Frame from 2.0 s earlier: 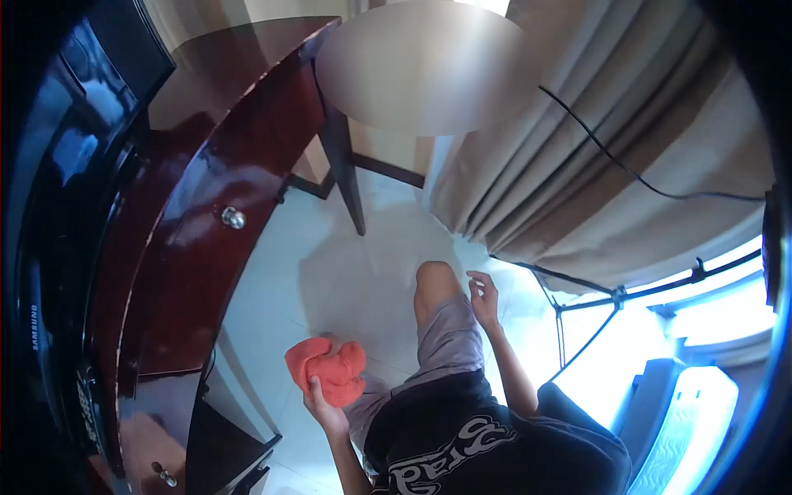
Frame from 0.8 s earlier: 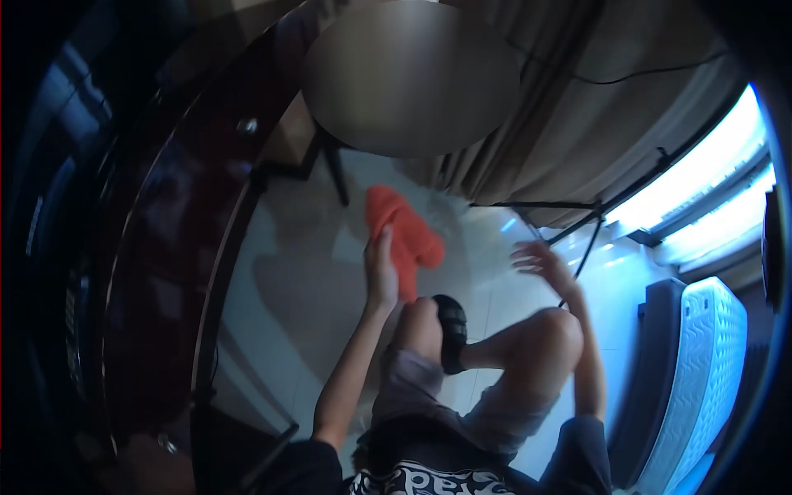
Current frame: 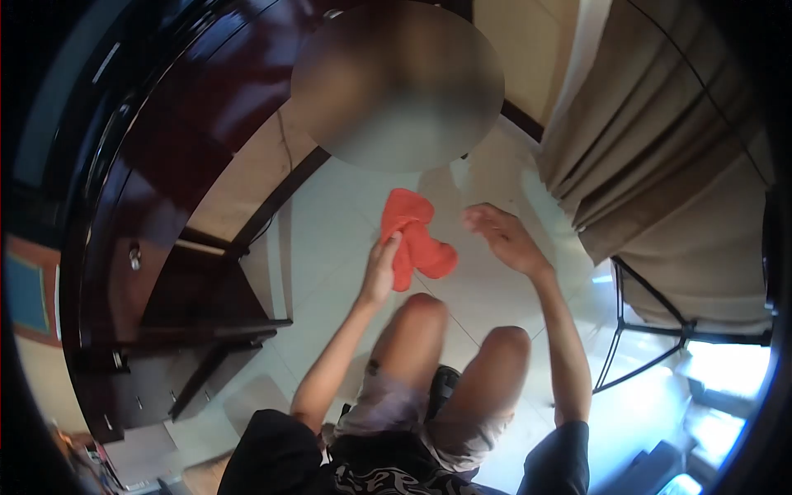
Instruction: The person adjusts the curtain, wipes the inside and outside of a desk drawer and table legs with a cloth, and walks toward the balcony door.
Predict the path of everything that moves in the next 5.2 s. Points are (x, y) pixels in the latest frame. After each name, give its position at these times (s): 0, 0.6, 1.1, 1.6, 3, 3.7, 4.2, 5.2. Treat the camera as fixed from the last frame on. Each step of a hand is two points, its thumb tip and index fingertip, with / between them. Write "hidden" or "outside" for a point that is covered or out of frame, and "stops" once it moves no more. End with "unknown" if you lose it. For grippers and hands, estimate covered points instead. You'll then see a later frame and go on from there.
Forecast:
orange cleaning cloth: (413, 238) (300, 299) (270, 329) (232, 353) (176, 350) (228, 329) (250, 335) (176, 342)
left hand: (393, 232)/(409, 227) (273, 307)/(293, 295) (256, 337)/(278, 327) (225, 367)/(236, 346) (162, 342)/(165, 324) (220, 321)/(224, 309) (252, 330)/(256, 321) (178, 326)/(189, 333)
right hand: (478, 220)/(468, 216) (339, 243)/(343, 245) (396, 379)/(392, 376) (262, 366)/(260, 336) (244, 371)/(231, 356) (275, 354)/(265, 342) (303, 361)/(295, 350) (308, 356)/(294, 345)

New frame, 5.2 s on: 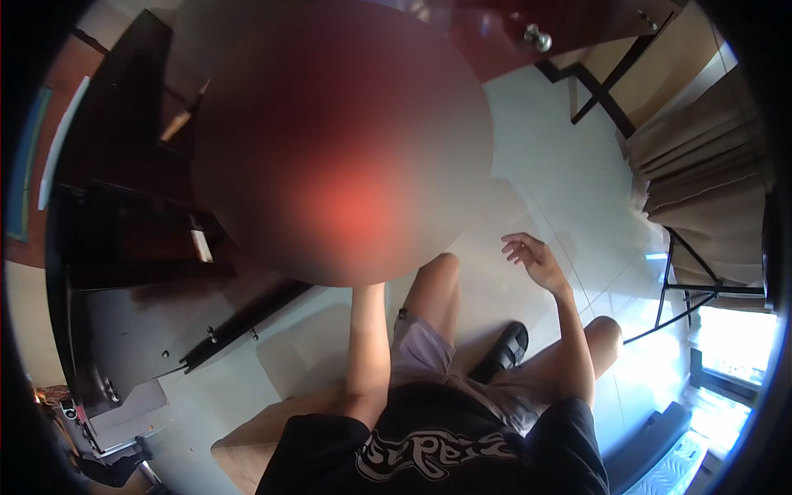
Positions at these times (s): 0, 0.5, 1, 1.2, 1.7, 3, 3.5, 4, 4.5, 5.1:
orange cleaning cloth: (353, 217) (386, 238) (390, 240) (390, 241) (283, 197) (395, 239) (388, 152) (393, 226) (401, 238) (448, 247)
left hand: (379, 187)/(399, 201) (399, 216)/(397, 242) (405, 228)/(402, 230) (401, 233)/(400, 230) (342, 185)/(327, 163) (400, 241)/(399, 232) (264, 178)/(270, 142) (328, 205)/(347, 185) (371, 227)/(375, 219) (457, 281)/(453, 253)
right hand: (524, 251)/(506, 240) (524, 258)/(510, 247) (530, 262)/(520, 253) (528, 262)/(522, 252) (510, 261)/(506, 253) (533, 258)/(532, 250) (526, 260)/(524, 251) (529, 261)/(528, 252) (515, 261)/(510, 253) (433, 272)/(424, 264)

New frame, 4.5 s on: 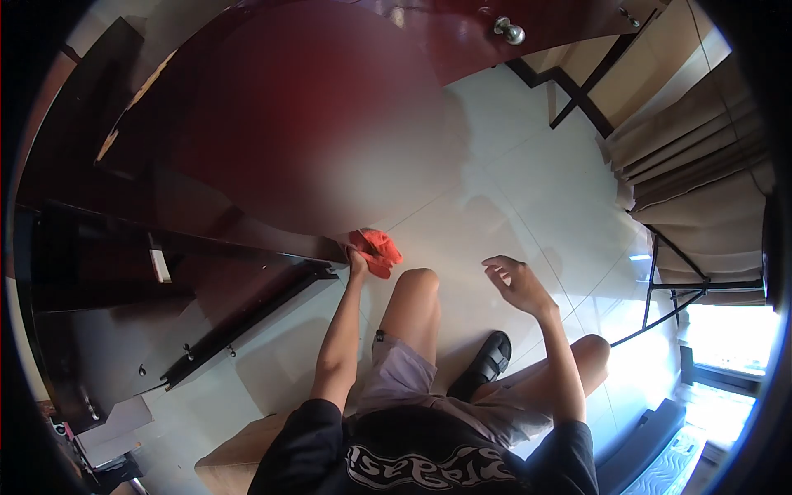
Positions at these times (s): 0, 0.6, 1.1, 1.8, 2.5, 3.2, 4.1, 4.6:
orange cleaning cloth: (376, 250) (421, 260) (355, 195) (379, 246) (341, 224) (368, 252) (353, 217) (354, 222)
left hand: (346, 240)/(350, 232) (431, 297)/(425, 267) (270, 203)/(239, 184) (264, 193)/(247, 188) (264, 200)/(246, 183) (266, 198)/(249, 184) (313, 268)/(306, 247) (287, 280)/(290, 258)
right hand: (493, 272)/(488, 264) (408, 286)/(398, 278) (310, 215)/(312, 179) (361, 242)/(364, 236) (313, 232)/(320, 213) (350, 241)/(352, 232) (336, 237)/(335, 206) (334, 205)/(338, 194)

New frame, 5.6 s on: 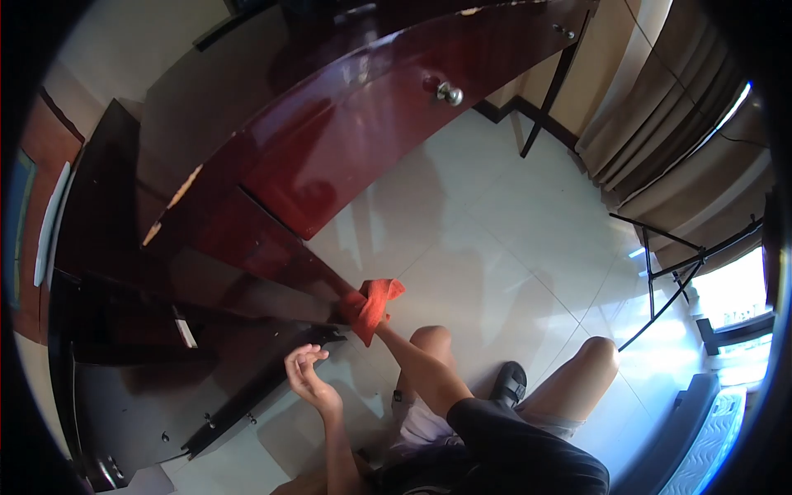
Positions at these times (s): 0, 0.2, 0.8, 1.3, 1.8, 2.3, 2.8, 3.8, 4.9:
orange cleaning cloth: (374, 307) (379, 310) (452, 301) (505, 298) (488, 261) (495, 283) (481, 267) hidden hidden
left hand: (299, 357)/(308, 348) (304, 355)/(313, 345) (394, 320)/(399, 312) (465, 326)/(472, 302) (423, 285)/(426, 281) (412, 280)/(416, 269) (493, 291)/(486, 288) unknown
right hand: (354, 300)/(357, 295) (357, 299)/(359, 294) (452, 308)/(444, 310) (501, 299)/(487, 301) (530, 229)/(509, 236) (544, 254)/(534, 256) (513, 275)/(517, 241) unknown

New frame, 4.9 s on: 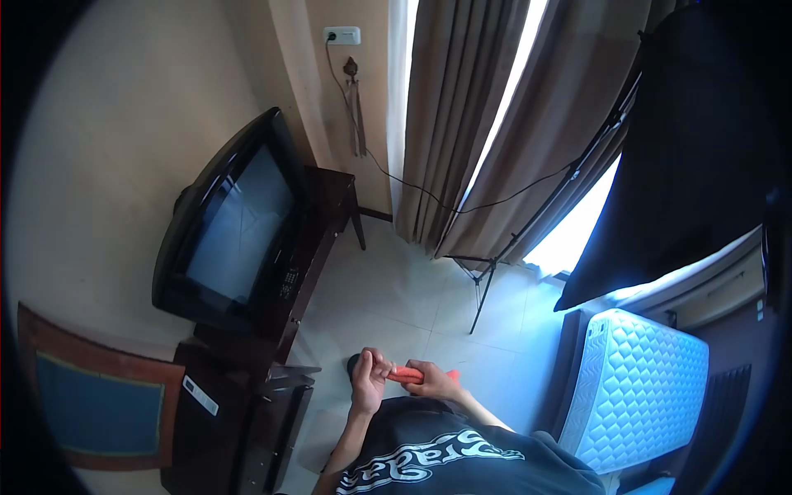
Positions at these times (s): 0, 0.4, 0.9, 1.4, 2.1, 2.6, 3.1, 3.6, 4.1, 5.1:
orange cleaning cloth: (411, 375) (340, 318) (321, 322) (369, 326) (449, 438) (428, 445) hidden hidden hidden (406, 436)
left hand: (365, 351)/(381, 356) (306, 295)/(316, 291) (316, 298)/(323, 295) (388, 344)/(400, 335) (442, 404)/(431, 402) (417, 410)/(413, 396) (411, 396)/(410, 389) (412, 403)/(412, 391) (416, 398)/(416, 392) (385, 419)/(385, 411)
right hand: (404, 386)/(405, 376) (345, 336)/(363, 324) (330, 357)/(322, 351) (376, 359)/(393, 341) (453, 411)/(456, 408) (425, 426)/(419, 421) (413, 412)/(412, 405) (417, 397)/(427, 404) (412, 397)/(415, 399) (424, 429)/(424, 430)

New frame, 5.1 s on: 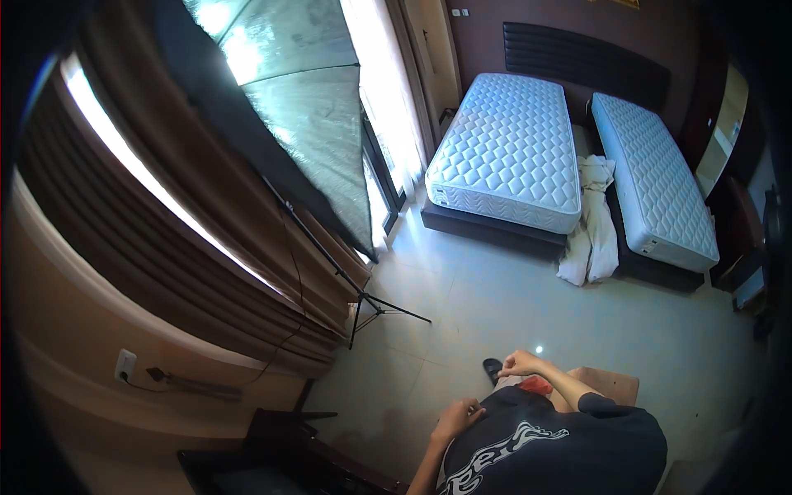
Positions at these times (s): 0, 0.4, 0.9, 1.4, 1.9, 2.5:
left hand: (485, 411)/(478, 410) (555, 306)/(553, 306) (580, 94)/(596, 89) (502, 45)/(513, 40) (452, 21)/(456, 18) (427, 149)/(424, 154)
right hand: (503, 372)/(505, 372) (542, 319)/(536, 320) (561, 248)/(557, 249) (531, 206)/(527, 208) (488, 163)/(486, 166) (458, 143)/(457, 147)

